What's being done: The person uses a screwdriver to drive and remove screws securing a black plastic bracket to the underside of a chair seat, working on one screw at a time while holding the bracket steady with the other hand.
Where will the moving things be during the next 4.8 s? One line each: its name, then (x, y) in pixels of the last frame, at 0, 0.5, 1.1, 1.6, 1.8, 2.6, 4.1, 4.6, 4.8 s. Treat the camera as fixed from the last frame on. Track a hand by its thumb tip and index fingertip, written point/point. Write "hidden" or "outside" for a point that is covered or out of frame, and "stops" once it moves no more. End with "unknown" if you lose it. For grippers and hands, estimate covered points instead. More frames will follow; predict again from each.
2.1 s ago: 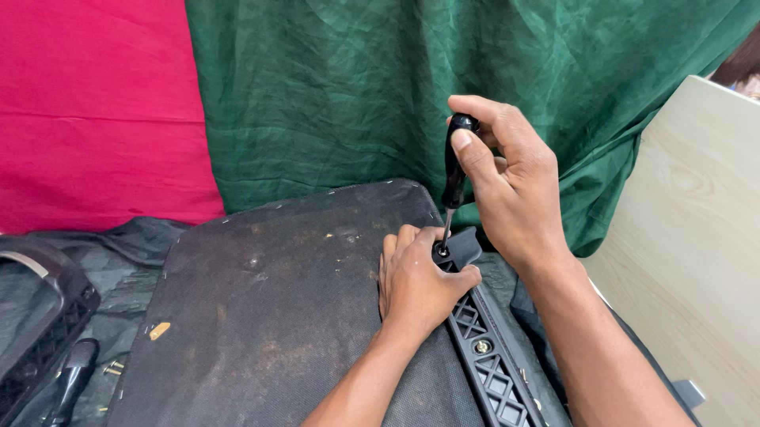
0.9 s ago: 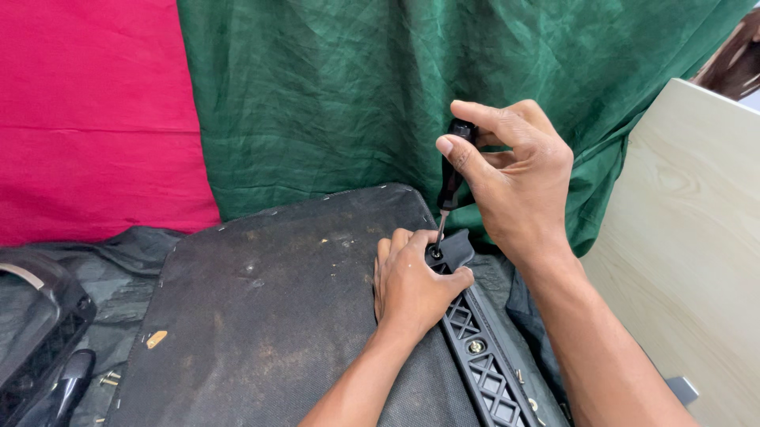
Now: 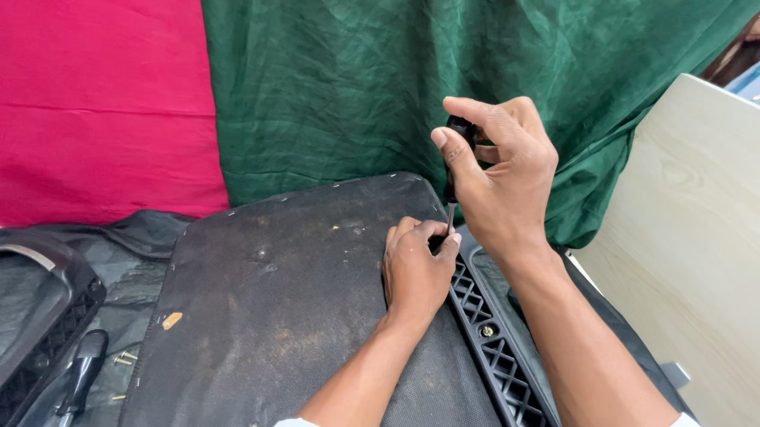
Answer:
small metal screw: (452, 243) (453, 247) (453, 246) (434, 242) (437, 244) (446, 256) (445, 252) stops
left hand: (456, 238)/(447, 237) (482, 270)/(447, 232) (474, 268)/(434, 232) (475, 263)/(434, 230) (477, 267)/(440, 235) (485, 278)/(436, 243) (477, 275)/(440, 238) stops
right hand: (435, 127)/(447, 95) (451, 132)/(464, 92) (452, 132)/(461, 94) (448, 128)/(456, 89) (435, 125)/(449, 98) (441, 123)/(449, 89) (465, 136)/(472, 94) (451, 135)/(462, 89) (436, 139)/(449, 101)

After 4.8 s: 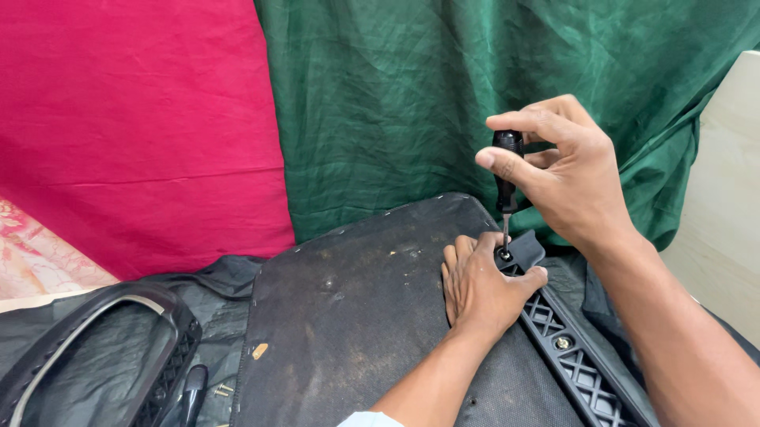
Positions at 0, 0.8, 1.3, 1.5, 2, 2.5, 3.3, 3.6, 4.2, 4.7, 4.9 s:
black-handled screwdriver: (506, 190) (497, 191) (497, 189) (501, 190) (504, 189) (511, 186) (507, 188) (503, 191) (496, 193) (495, 196) (490, 197)
right hand: (485, 158)/(492, 122) (485, 151)/(479, 122) (488, 148)/(475, 122) (479, 158)/(488, 118) (482, 154)/(492, 120) (498, 147)/(505, 108) (495, 144)/(494, 117) (491, 150)/(489, 117) (489, 149)/(484, 123) (492, 144)/(483, 114) (481, 153)/(476, 124)

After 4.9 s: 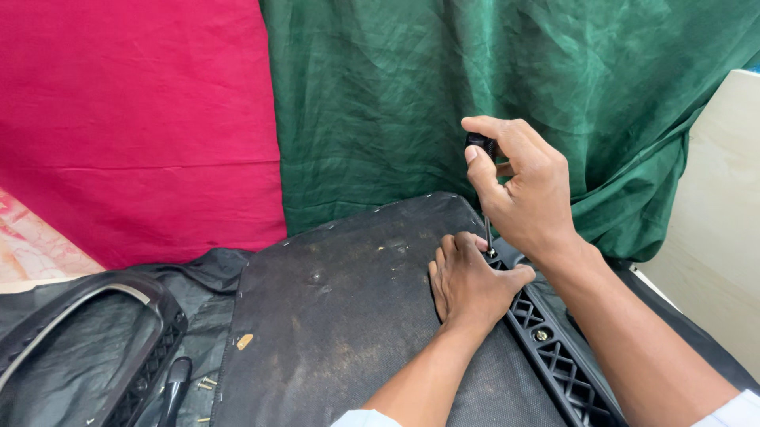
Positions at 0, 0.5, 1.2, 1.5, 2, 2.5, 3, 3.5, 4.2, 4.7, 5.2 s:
black-handled screwdriver: (481, 195) (470, 196) (465, 197) (463, 194) (453, 202) (450, 208) (446, 206) (459, 210) (457, 201) (471, 182) (473, 182)
left hand: (527, 272)/(481, 248) (531, 267)/(479, 246) (521, 268)/(474, 243) (522, 271)/(475, 244) (522, 270)/(472, 241) (520, 269)/(472, 242) (521, 267)/(474, 241) (524, 268)/(474, 240) (523, 265)/(478, 243) (524, 264)/(474, 234) (522, 266)/(474, 237)
right hand: (473, 151)/(469, 123) (440, 156)/(448, 128) (452, 135)/(441, 128) (439, 131)/(431, 128) (411, 151)/(408, 145) (425, 165)/(412, 149) (409, 172)/(397, 157) (426, 184)/(415, 147) (430, 171)/(419, 139) (458, 148)/(447, 119) (460, 140)/(449, 117)

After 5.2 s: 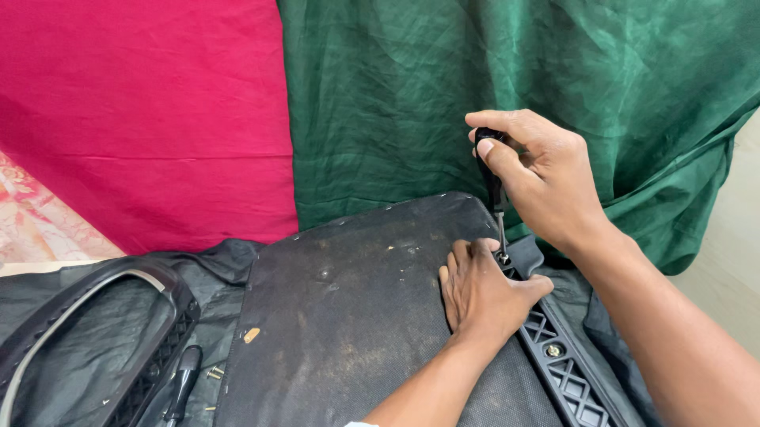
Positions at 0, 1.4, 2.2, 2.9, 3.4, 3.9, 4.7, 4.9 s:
black-handled screwdriver: (494, 192) (528, 186) (516, 189) (515, 190) (511, 187) (507, 191) (511, 191) (516, 184)
left hand: (541, 283)/(491, 247) (557, 282)/(498, 239) (557, 281)/(497, 240) (550, 281)/(492, 241) (547, 279)/(493, 243) stops
right hand: (483, 146)/(472, 121) (530, 147)/(533, 114) (515, 155)/(512, 111) (515, 151)/(512, 107) (506, 144)/(503, 105) (500, 153)/(490, 117) (488, 150)/(499, 117) (510, 131)/(499, 103)

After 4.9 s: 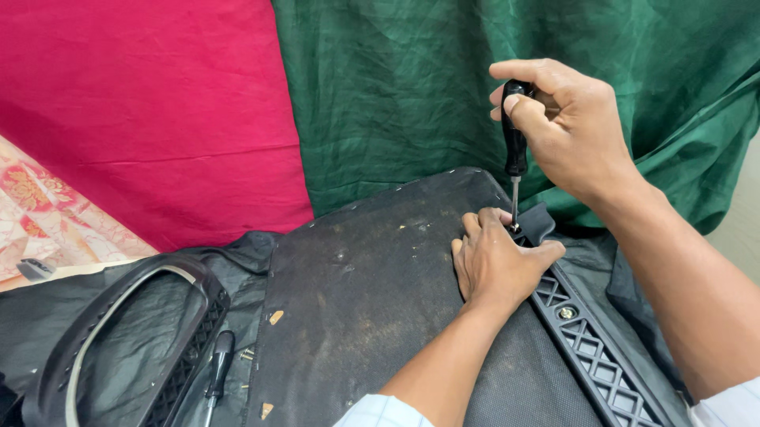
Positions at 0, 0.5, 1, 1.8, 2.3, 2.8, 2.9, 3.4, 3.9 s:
black-handled screwdriver: (515, 153) (519, 155) (516, 157) (491, 175) (494, 171) (510, 160) (505, 157) (498, 169) (501, 153)
small metal screw: (515, 229) (513, 227) (511, 229) (509, 228) (498, 230) (495, 229) (492, 227) (497, 226) (495, 220)
left hand: (555, 249)/(502, 218) (553, 249)/(500, 218) (553, 249)/(500, 218) (565, 240)/(502, 211) (560, 235)/(500, 200) (552, 240)/(498, 208) (551, 237)/(497, 206) (551, 248)/(497, 215) (552, 244)/(506, 213)
right hand: (505, 99)/(492, 71) (517, 105)/(496, 80) (521, 114)/(499, 82) (471, 135)/(464, 102) (482, 136)/(482, 113) (515, 117)/(511, 91) (513, 118)/(504, 80) (468, 138)/(481, 96) (496, 108)/(492, 84)

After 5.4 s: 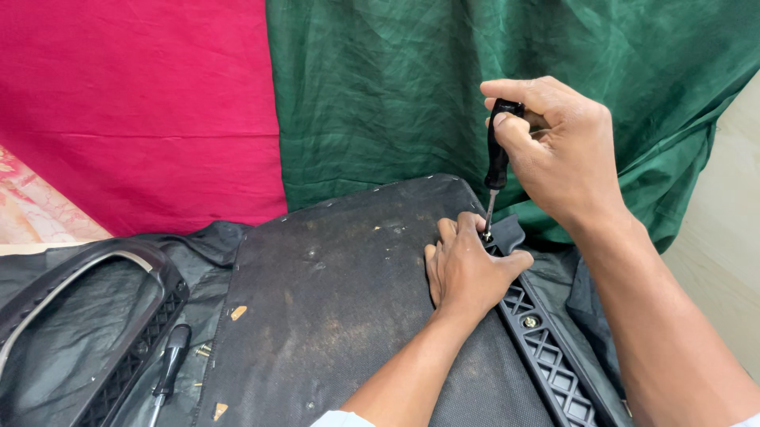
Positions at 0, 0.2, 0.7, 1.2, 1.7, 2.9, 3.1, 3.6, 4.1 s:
black-handled screwdriver: (498, 166) (497, 169) (501, 169) (494, 167) (487, 173) (501, 168) (502, 167) (492, 168) (512, 162)
left hand: (525, 258)/(480, 224) (524, 260)/(490, 230) (524, 264)/(486, 230) (525, 261)/(481, 227) (522, 262)/(475, 229) (523, 263)/(479, 232) (524, 262)/(481, 233) (523, 257)/(483, 229) (493, 232)/(487, 228)
right hand: (497, 116)/(488, 87) (475, 129)/(492, 91) (483, 135)/(504, 90) (472, 136)/(490, 85) (458, 142)/(471, 94) (492, 124)/(498, 85) (490, 121)/(498, 87) (483, 125)/(477, 87) (518, 128)/(532, 75)

